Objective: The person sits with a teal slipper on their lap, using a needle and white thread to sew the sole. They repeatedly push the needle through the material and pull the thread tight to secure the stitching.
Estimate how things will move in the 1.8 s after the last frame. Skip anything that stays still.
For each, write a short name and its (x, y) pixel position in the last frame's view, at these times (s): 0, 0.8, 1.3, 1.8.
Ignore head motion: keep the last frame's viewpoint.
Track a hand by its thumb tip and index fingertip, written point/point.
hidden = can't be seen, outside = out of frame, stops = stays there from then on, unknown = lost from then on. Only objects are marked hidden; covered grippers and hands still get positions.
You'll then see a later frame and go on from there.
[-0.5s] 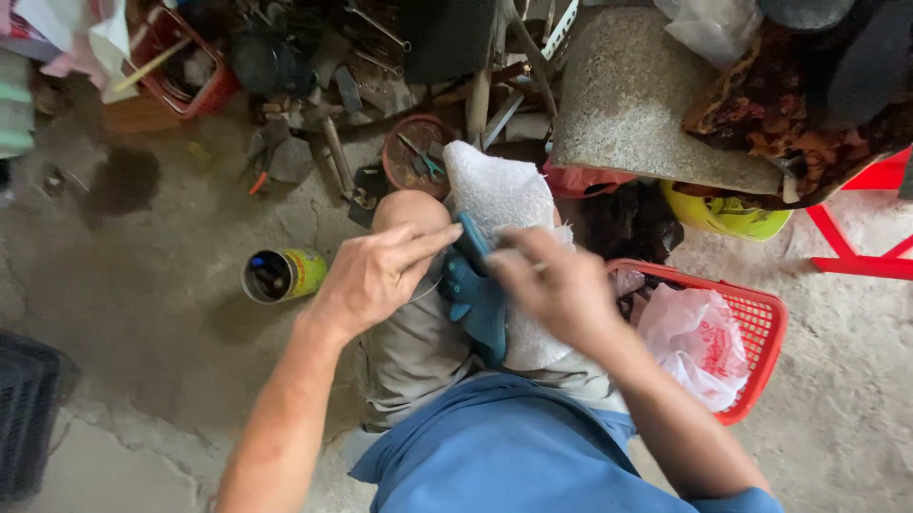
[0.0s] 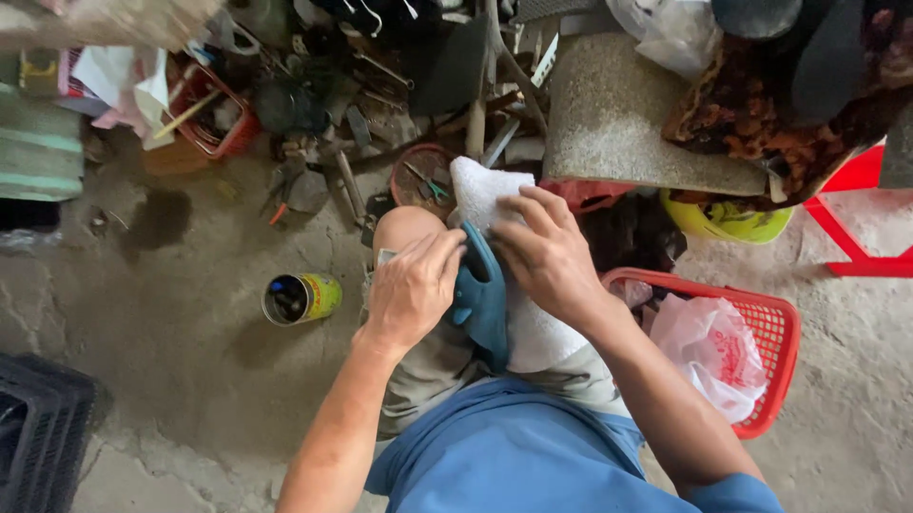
teal slipper: (482, 295) (459, 295) (453, 292) (460, 289)
white thread with needle: hidden (467, 233) (444, 233) (430, 249)
left hand: (463, 248)/(469, 238) (444, 237)/(444, 233) (432, 251)/(398, 272) (428, 277)/(391, 302)
right hand: (497, 238)/(492, 226) (474, 232)/(467, 214) (465, 245)/(451, 203) (525, 261)/(508, 257)

